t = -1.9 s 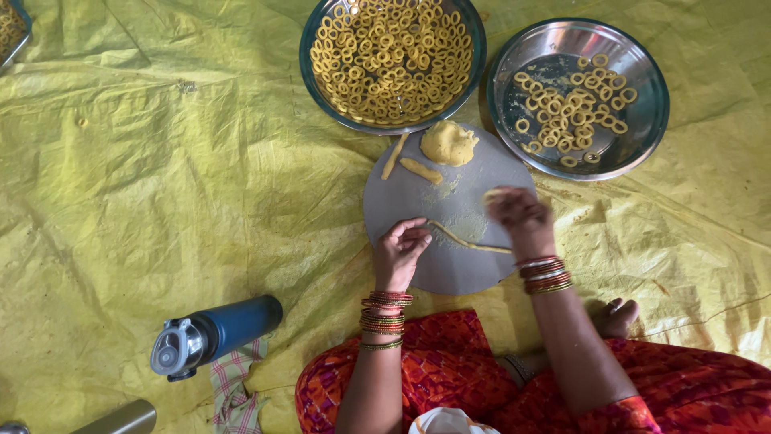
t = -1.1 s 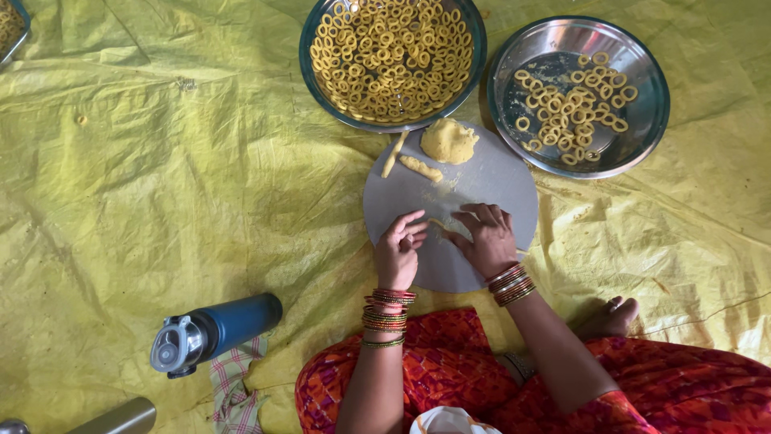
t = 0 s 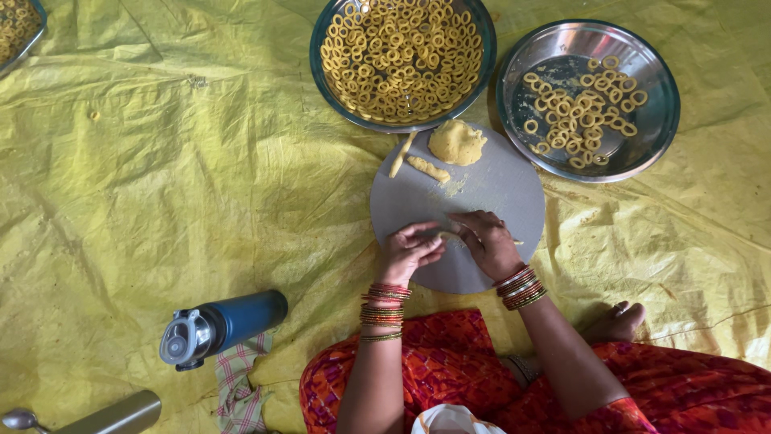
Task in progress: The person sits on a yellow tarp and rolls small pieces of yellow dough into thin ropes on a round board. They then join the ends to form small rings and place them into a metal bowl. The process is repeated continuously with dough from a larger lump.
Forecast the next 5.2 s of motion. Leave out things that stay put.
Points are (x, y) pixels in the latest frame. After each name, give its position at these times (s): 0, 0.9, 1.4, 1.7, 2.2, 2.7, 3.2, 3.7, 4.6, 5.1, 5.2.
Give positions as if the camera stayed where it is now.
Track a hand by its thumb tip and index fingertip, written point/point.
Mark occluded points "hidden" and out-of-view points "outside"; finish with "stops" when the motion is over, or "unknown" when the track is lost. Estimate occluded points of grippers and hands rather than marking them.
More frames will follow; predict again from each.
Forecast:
small yellow dough ring: hidden hidden hidden (431, 235) (429, 231) (438, 230) (449, 238) (448, 233) hidden hidden hidden
right hand: (456, 234)/(451, 216) (443, 247)/(440, 234) (445, 244)/(442, 233) (455, 234)/(450, 222) (464, 232)/(451, 213) (464, 232)/(454, 214) (462, 228)/(449, 229) (459, 237)/(451, 230) (508, 198)/(504, 187) (472, 244)/(477, 225) (472, 241)/(472, 229)

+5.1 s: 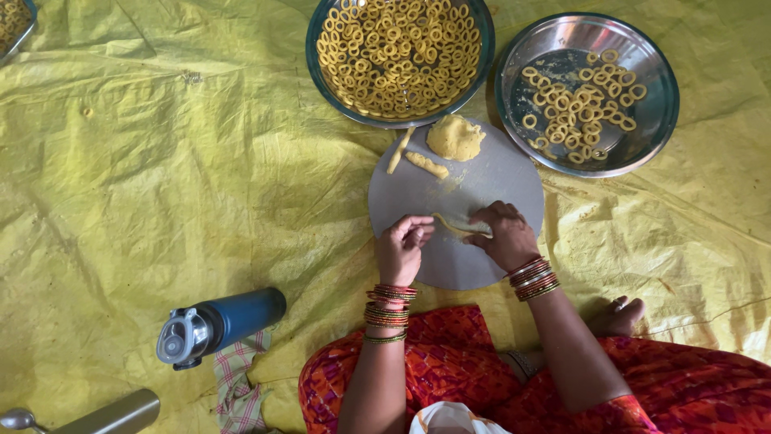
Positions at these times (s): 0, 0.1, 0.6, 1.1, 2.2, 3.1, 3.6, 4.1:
thin yellow dough rope: (461, 231) (460, 232) (455, 233) (443, 234) (453, 219) (452, 250) (460, 252) (470, 241)
left hand: (423, 229)/(430, 218) (417, 233)/(429, 211) (446, 244)/(445, 232) (406, 222)/(403, 207) (391, 208)/(384, 194) stops
right hand: (468, 242)/(473, 222) (469, 239)/(468, 226) (477, 227)/(466, 220) (475, 217)/(466, 202) (419, 246)/(432, 203) (412, 274)/(406, 233) (433, 274)/(415, 235) (428, 241)/(426, 201)

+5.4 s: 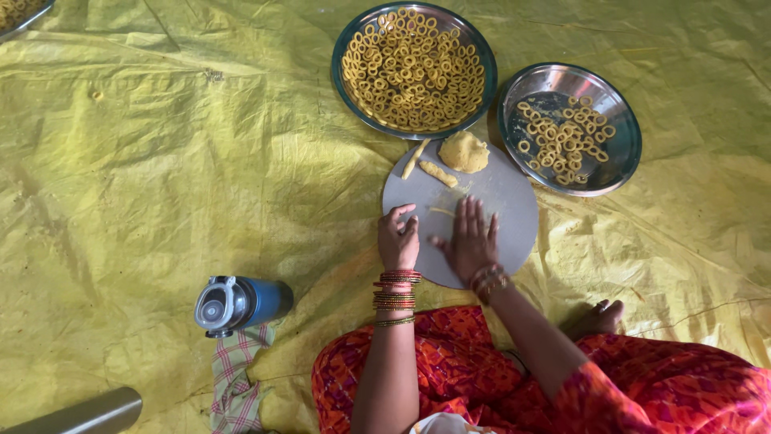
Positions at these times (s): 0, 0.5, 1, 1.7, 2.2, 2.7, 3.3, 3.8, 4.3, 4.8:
thin yellow dough rope: (458, 216) (460, 214) (453, 234) (456, 222) (456, 235) (459, 243) (459, 244) (463, 245) (464, 245) (455, 246)
left hand: (416, 216)/(410, 206) (418, 218)/(411, 209) (418, 217)/(412, 208) (419, 219)/(413, 211) (421, 220)/(415, 212) (421, 219)/(416, 212) (421, 220)/(415, 213) (421, 220)/(414, 212) (418, 234)/(416, 221) (419, 235)/(422, 229)
right hand: (430, 234)/(463, 200) (435, 226)/(470, 192) (429, 267)/(458, 228) (438, 232)/(470, 200) (434, 258)/(466, 220) (446, 281)/(479, 247) (453, 277)/(485, 242) (459, 289)/(488, 250) (501, 265)/(507, 242) (484, 255)/(486, 251)

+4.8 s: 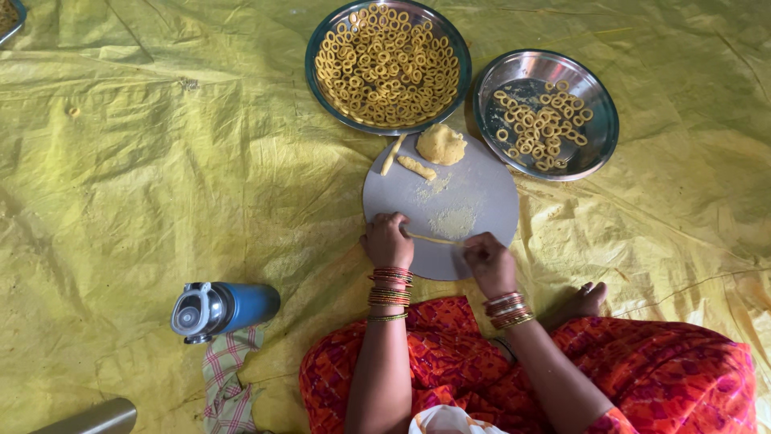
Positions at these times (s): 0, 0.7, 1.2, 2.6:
left hand: (402, 230)/(405, 224) (407, 230)/(405, 221) (399, 220)/(399, 214) (401, 213)/(397, 207)
right hand: (468, 247)/(469, 243) (424, 264)/(435, 242) (453, 260)/(448, 237) (402, 244)/(415, 206)

